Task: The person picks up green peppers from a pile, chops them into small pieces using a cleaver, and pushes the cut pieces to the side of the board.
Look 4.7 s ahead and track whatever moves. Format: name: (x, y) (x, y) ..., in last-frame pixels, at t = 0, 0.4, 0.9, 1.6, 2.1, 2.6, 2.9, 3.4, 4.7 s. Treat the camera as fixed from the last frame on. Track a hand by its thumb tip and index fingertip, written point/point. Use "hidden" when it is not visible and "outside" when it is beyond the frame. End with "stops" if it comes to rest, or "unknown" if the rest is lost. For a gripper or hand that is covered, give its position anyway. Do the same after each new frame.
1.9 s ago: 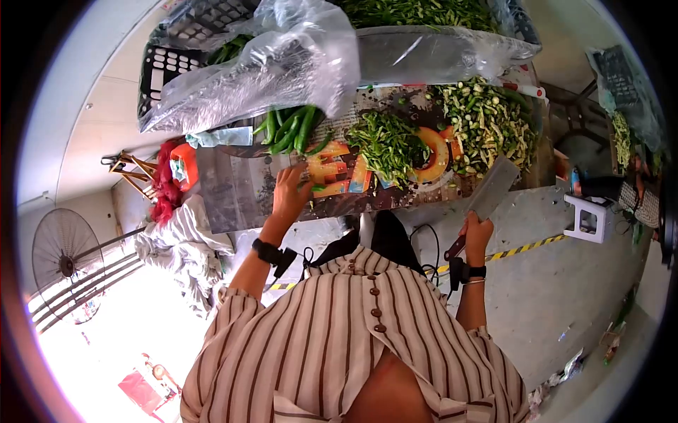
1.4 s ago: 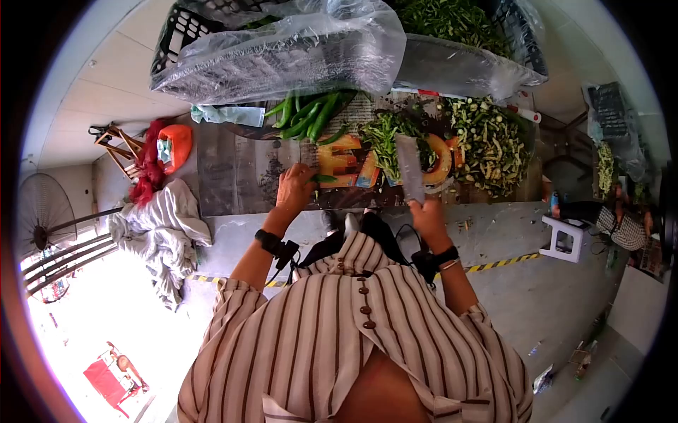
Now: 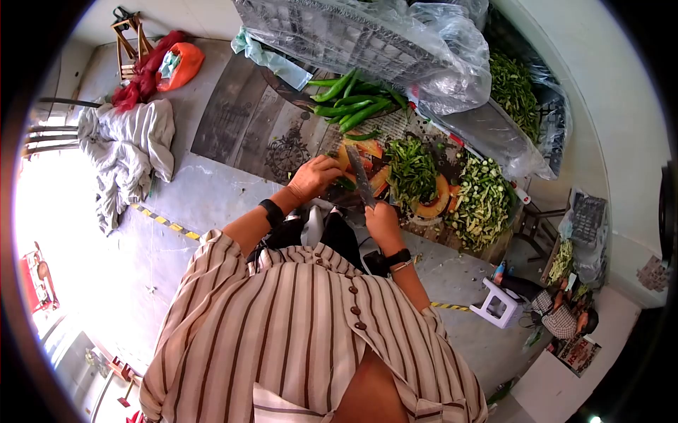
steel cleaver: (362, 182) (362, 178) (376, 182) (353, 164) (348, 153) (406, 177) (428, 219) (433, 230) (361, 184)
green pepper: (339, 174) (336, 172) (342, 189) (342, 188) (342, 186) (344, 188) (343, 188) (345, 194) (344, 182)
left hand: (333, 177)/(341, 171) (322, 183)/(333, 176) (343, 180)/(346, 175) (348, 181)/(355, 175) (345, 183)/(351, 179) (364, 169)/(367, 163) (378, 152)/(376, 147) (365, 182)/(376, 183) (340, 181)/(343, 177)
right hand: (366, 205)/(371, 209) (368, 199)/(371, 202) (374, 205)/(380, 213) (368, 185)/(368, 183) (355, 172)/(358, 173) (398, 197)/(402, 211) (414, 235)/(408, 247) (418, 242)/(412, 255) (356, 206)/(359, 210)

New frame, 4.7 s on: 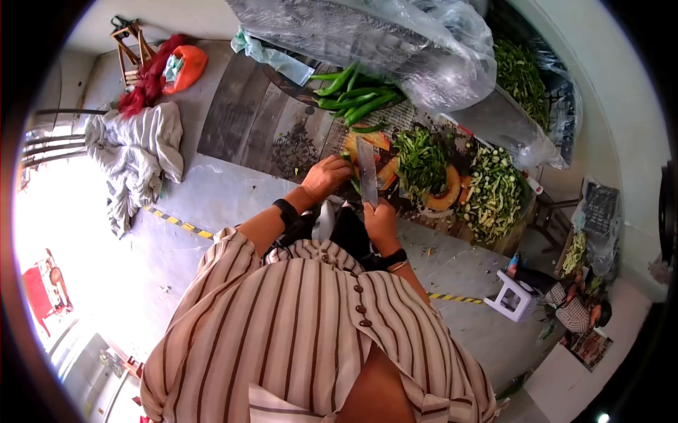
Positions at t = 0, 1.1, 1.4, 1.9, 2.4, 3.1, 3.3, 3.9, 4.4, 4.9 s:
steel cleaver: (369, 178) (365, 179) (361, 176) (358, 174) (355, 171) (356, 165) (359, 173) (357, 165) (384, 162) (406, 184)
left hand: (347, 175)/(350, 170) (344, 175)/(348, 170) (344, 174)/(346, 171) (343, 175)/(345, 172) (342, 175)/(344, 172) (345, 174)/(349, 171) (345, 175)/(348, 172) (348, 177)/(354, 171) (347, 173)/(361, 165) (351, 171)/(370, 165)
right hand: (365, 200)/(368, 204) (361, 202)/(367, 208) (360, 200)/(365, 205) (359, 198)/(364, 202) (359, 194)/(367, 198) (360, 191)/(364, 195) (363, 199)/(367, 203) (362, 193)/(363, 196) (379, 190)/(382, 197) (397, 206)/(396, 222)

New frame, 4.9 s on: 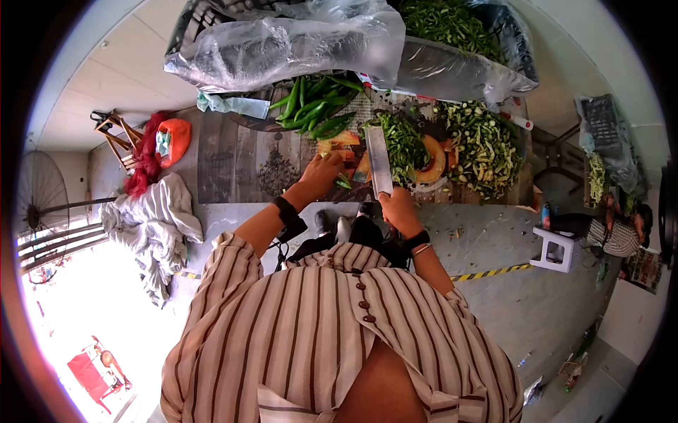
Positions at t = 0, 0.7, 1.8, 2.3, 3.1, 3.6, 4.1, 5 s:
steel cleaver: (380, 167) (356, 182) (347, 183) (323, 181) (329, 177) (325, 177) (326, 172) (329, 167)
green pepper: (340, 181) (327, 189) (314, 186) stops
left hand: (330, 176)/(345, 163) (324, 191)/(322, 179) (314, 191)/(315, 184) (311, 195)/(314, 188) (310, 192)/(314, 186) (310, 193)/(313, 187) (310, 194)/(313, 187) (310, 188)/(311, 180)
right hand: (380, 190)/(385, 206) (362, 202)/(370, 213) (357, 202)/(367, 204) (349, 192)/(353, 192) (345, 193)/(355, 193) (340, 189)/(350, 192) stops

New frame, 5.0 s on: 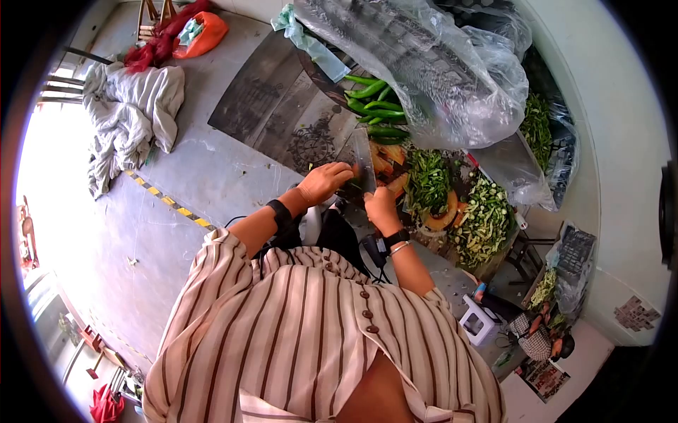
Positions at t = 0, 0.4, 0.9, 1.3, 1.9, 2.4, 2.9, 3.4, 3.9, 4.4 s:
steel cleaver: (366, 168) (364, 174) (362, 174) (359, 172) (357, 173) (358, 171) (355, 172) (350, 169) (352, 169) (363, 154)
right hand: (364, 192)/(370, 200) (366, 198)/(371, 204) (368, 198)/(375, 204) (362, 199)/(370, 204) (362, 199)/(368, 203) (360, 193)/(369, 199) (358, 194)/(366, 199) (354, 193)/(363, 199) (356, 193)/(363, 198) (360, 180)/(367, 187)

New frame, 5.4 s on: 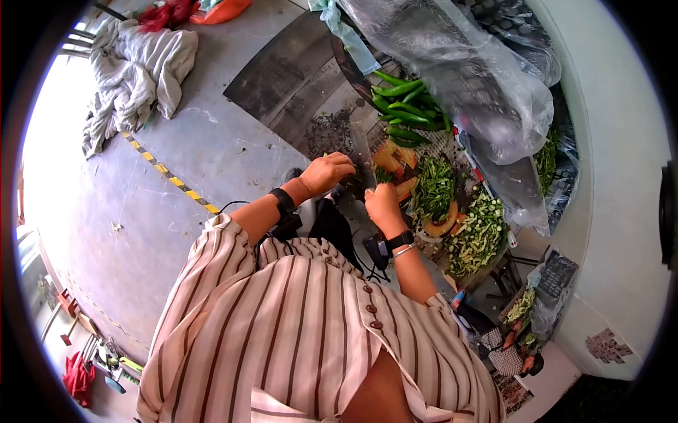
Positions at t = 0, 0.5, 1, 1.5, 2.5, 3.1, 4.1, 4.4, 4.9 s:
steel cleaver: (366, 165) (369, 159) (361, 162) (358, 158) (355, 151) (360, 161) (358, 158) (353, 151) (357, 157)
right hand: (366, 191)/(372, 195) (365, 183)/(370, 192) (362, 190)/(368, 198) (358, 183)/(365, 190) (359, 180)/(366, 186) (362, 186)/(371, 193) (364, 184)/(371, 189) (360, 176)/(365, 182) (362, 184)/(370, 189)

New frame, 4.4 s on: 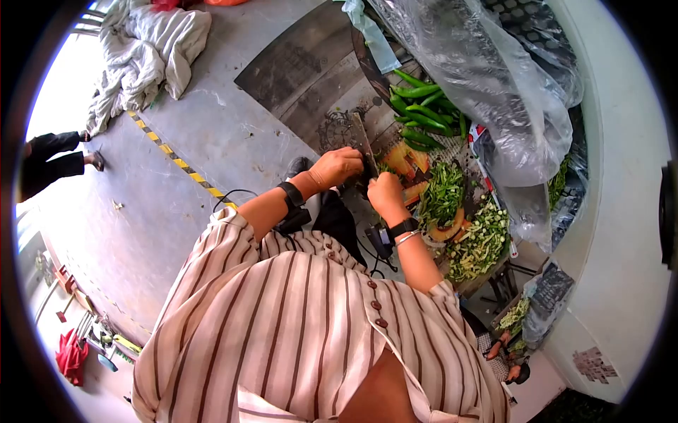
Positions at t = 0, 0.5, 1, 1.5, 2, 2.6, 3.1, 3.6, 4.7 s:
steel cleaver: (366, 150) (369, 158) (367, 144) (379, 156) (372, 155) (375, 150) (367, 149) (416, 176) (458, 254)
green pepper: (363, 166) (363, 165) (365, 165) (371, 163) (367, 164) (369, 164) (366, 164) (384, 171) (460, 215)
left hand: (357, 169)/(357, 167) (358, 169)/(358, 168) (359, 170)/(361, 167) (362, 168)/(364, 166) (358, 168)/(363, 166) (357, 168)/(364, 165) (356, 168)/(361, 164) (357, 175)/(374, 144) (445, 212)/(467, 198)
right hand: (370, 177)/(375, 183) (373, 185)/(380, 191) (368, 171)/(373, 176) (378, 182)/(383, 190) (374, 185)/(380, 191) (374, 178)/(380, 184) (368, 181)/(376, 187) (402, 197)/(399, 211) (442, 259)/(432, 267)

